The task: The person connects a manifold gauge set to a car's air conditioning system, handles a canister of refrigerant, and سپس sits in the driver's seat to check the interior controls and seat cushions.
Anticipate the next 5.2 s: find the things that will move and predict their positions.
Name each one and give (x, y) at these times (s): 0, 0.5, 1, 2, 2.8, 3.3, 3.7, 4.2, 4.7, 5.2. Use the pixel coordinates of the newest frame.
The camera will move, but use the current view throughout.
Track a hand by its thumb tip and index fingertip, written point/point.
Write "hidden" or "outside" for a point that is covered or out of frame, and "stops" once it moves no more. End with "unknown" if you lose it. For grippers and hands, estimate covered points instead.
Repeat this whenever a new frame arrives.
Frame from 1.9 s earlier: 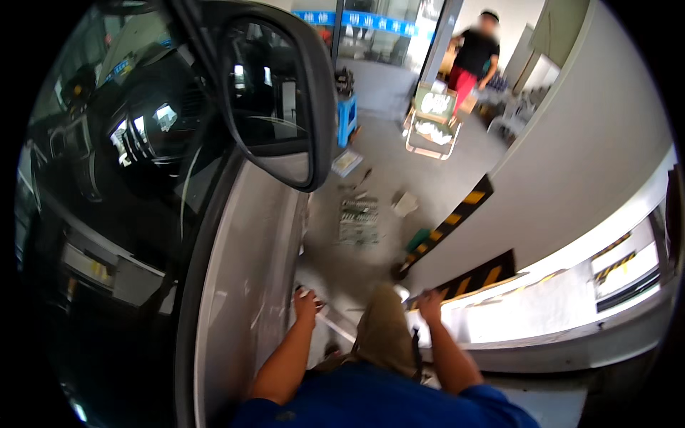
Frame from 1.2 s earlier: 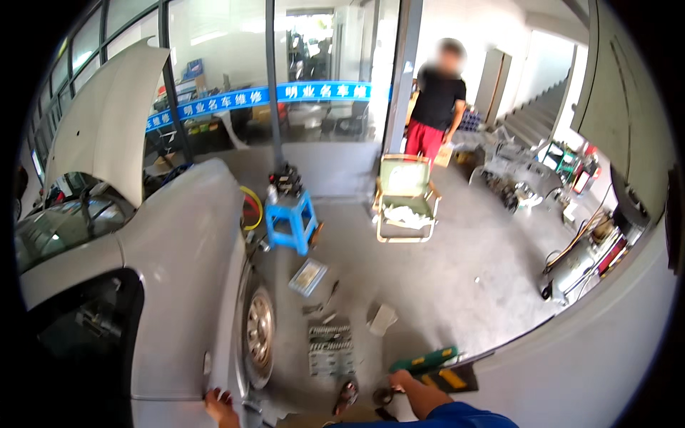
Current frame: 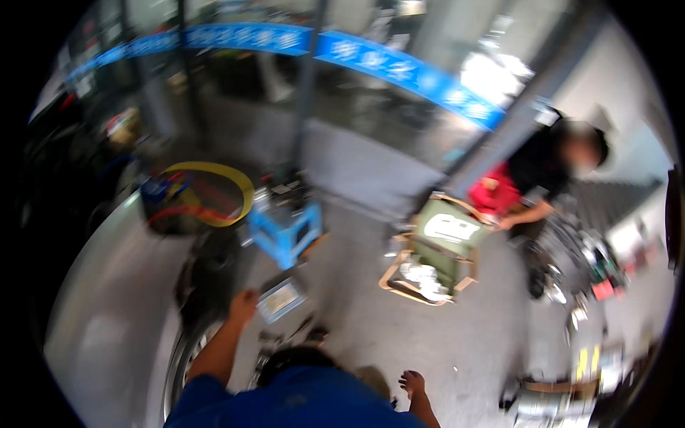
silver refrigerant can: hidden (144, 160) (144, 160) (144, 160) (144, 160) (144, 160) (139, 162) (143, 151) (204, 68) (189, 83)
can tap valve with red knob: hidden hidden hidden (154, 160) (154, 160) (157, 157) (154, 158) (154, 147) (189, 104) (185, 102)
yellow charging hose: (246, 193) (246, 193) (246, 193) (246, 193) (246, 193) (251, 195) (241, 198) (239, 189) (215, 203) (216, 208)
left hand: (254, 295)/(257, 295) (274, 307)/(275, 309) (313, 254)/(310, 261) (369, 214)/(371, 219) (298, 144)/(287, 153) (299, 121)/(304, 127) (265, 112)/(268, 116) (270, 112)/(274, 118) (219, 79)/(234, 78) (196, 99)/(199, 105)
right hand: (405, 372)/(403, 372) (433, 303)/(433, 306) (426, 224)/(426, 227) (307, 141)/(309, 141) (233, 98)/(234, 100) (162, 167)/(168, 168) (157, 164)/(163, 165) (155, 154)/(161, 158) (201, 105)/(203, 110) (191, 110)/(201, 112)

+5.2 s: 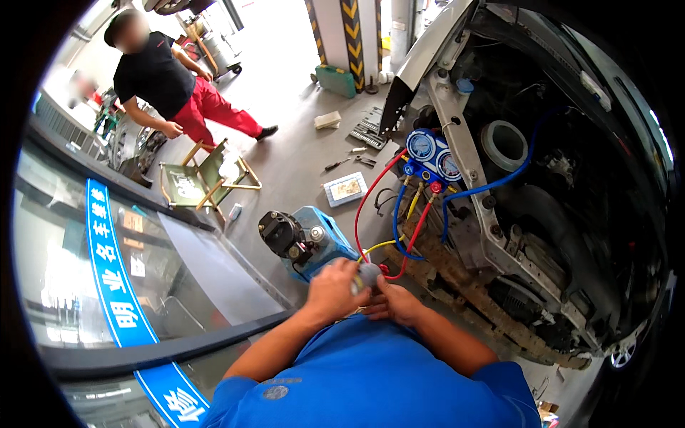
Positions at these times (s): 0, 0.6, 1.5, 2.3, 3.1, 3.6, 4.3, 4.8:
silver refrigerant can: (364, 277) (365, 331) (361, 328) (391, 336) (393, 345) (385, 344) (405, 342) (372, 236)
can tap valve with red knob: (382, 272) (386, 282) (362, 278) (384, 285) (388, 297) (378, 298) (369, 280) (341, 278)
yellow charging hose: (383, 244) (353, 230) (366, 227) (373, 233) (360, 235) (360, 236) (359, 245) (358, 250)
left hand: (366, 290)/(357, 267) (380, 304)/(392, 296) (377, 291)/(367, 303) (395, 293)/(382, 304) (400, 307)/(384, 317) (391, 307)/(378, 318) (375, 265)/(373, 291) (347, 292)/(347, 291)
right hand: (379, 280)/(366, 292) (382, 355)/(397, 327) (363, 350)/(389, 332) (395, 354)/(413, 349) (400, 362)/(419, 355) (402, 358)/(402, 350) (404, 362)/(404, 339) (369, 252)/(382, 229)

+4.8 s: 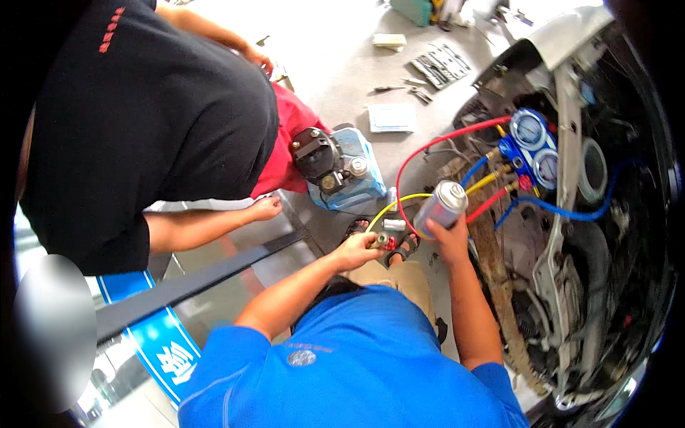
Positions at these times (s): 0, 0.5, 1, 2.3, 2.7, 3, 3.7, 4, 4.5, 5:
silver refrigerant can: (441, 209) (351, 134) (348, 141) stops
silver refrigerant can: (359, 167) (359, 167) (361, 167) (455, 426) (469, 412) (459, 408) (437, 344) (431, 339) (421, 338) (431, 341)
can tap valve with red knob: (386, 242) (354, 284) (360, 278) (485, 350) (481, 319) (462, 284) (444, 276) (436, 273) (430, 276) (431, 285)
yellow charging hose: (401, 200) (384, 200) (381, 199) (438, 252) (440, 241) (454, 251) (407, 198) (379, 188) (385, 186) (389, 185)
left hand: (384, 254)/(383, 251) (352, 292)/(351, 286) (355, 284)/(358, 284) (480, 361)/(478, 372) (474, 332)/(461, 341) (460, 294)/(453, 306) (442, 290)/(429, 299) (437, 289)/(429, 300) (431, 290)/(419, 301) (433, 301)/(419, 310)
right hand: (428, 222)/(447, 198) (355, 148)/(353, 128) (365, 182)/(364, 157) outside (436, 413)/(457, 410) (456, 397)/(467, 373) (456, 375)/(446, 355) (432, 364)/(445, 351) (430, 369)/(446, 358) (420, 371)/(442, 361)

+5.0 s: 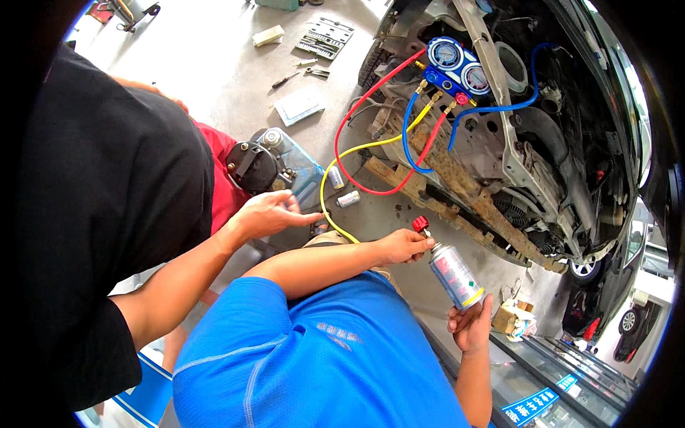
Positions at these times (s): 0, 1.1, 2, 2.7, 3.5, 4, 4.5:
silver refrigerant can: (456, 276) (428, 258) (419, 262) (416, 262) (421, 244) (427, 245) (442, 246)
can tap valve with red knob: (424, 229) (402, 215) (391, 226) (393, 219) (394, 200) (390, 207) (404, 203)
yellow charging hose: (337, 159) (330, 169) (332, 172) (349, 156) (333, 162) (329, 177) (334, 167)
left hand: (435, 242)/(425, 257) (416, 221)/(408, 231) (392, 240)/(386, 246) (408, 226)/(403, 237) (412, 209)/(410, 216) (405, 216)/(404, 225) (417, 212)/(417, 218)
right hand: (462, 308)/(473, 289) (426, 284)/(449, 258) (417, 287)/(442, 256) (415, 287)/(432, 259) (416, 269)/(439, 246) (428, 269)/(445, 245) (442, 269)/(458, 243)

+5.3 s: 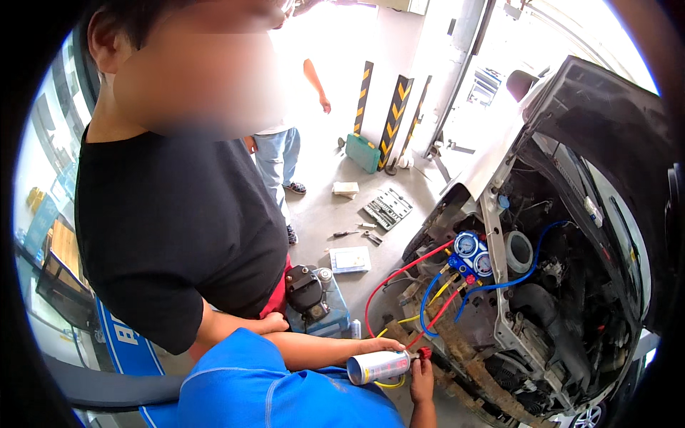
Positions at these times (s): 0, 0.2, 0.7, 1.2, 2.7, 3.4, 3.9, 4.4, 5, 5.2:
silver refrigerant can: (378, 367) (376, 370) (364, 366) (365, 371) (392, 313) (352, 335) (341, 308) (352, 295) stops
can tap valve with red knob: (421, 355) (417, 356) (416, 363) (414, 368) (427, 349) (397, 356) (382, 339) (382, 338) (387, 331) (388, 332)
yellow charging hose: (390, 327) (390, 323) (405, 325) (410, 328) (433, 324) (414, 333) (402, 323) (402, 319) (432, 301) (420, 320)
left hand: (401, 344)/(407, 358) (401, 350)/(407, 356) (377, 374)/(384, 371) (381, 382)/(380, 372) (401, 321)/(410, 321) (359, 340)/(375, 337) (350, 316)/(363, 318) (353, 304)/(371, 310) (358, 301)/(373, 307) (363, 303)/(374, 306)
right hand: (417, 359)/(413, 357) (409, 360)/(401, 356) (398, 369)/(393, 363) (396, 372)/(391, 367) (436, 348)/(427, 346) (467, 276)/(482, 254) (451, 294)/(457, 281) (389, 334)/(380, 338) (387, 337)/(394, 330) (388, 337)/(391, 333)

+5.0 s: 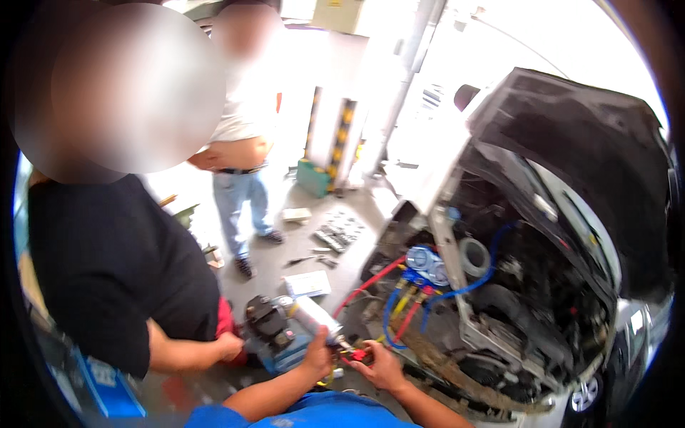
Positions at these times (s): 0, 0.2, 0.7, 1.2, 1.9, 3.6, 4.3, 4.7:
silver refrigerant can: (315, 319) (317, 321) (311, 329) (319, 330) (323, 332) (318, 311) (318, 330) (310, 323)
can tap valve with red knob: (354, 353) (355, 354) (350, 360) (354, 362) (355, 369) (348, 352) (357, 363) (349, 357)
yellow charging hose: (394, 319) (384, 338) (377, 346) (380, 344) (378, 343) (334, 370) (377, 350) (376, 347)
left hand: (320, 328)/(336, 332) (326, 329)/(337, 331) (321, 337)/(332, 339) (328, 338)/(337, 339) (330, 342)/(340, 343) (329, 322)/(336, 327) (333, 339)/(336, 336) (327, 332)/(331, 330)
right hand: (355, 359)/(361, 351) (356, 359)/(359, 355) (353, 362)/(352, 358) (358, 362)/(353, 366) (354, 362)/(350, 368) (353, 349)/(352, 358) (351, 370)/(362, 359) (346, 363)/(356, 354)

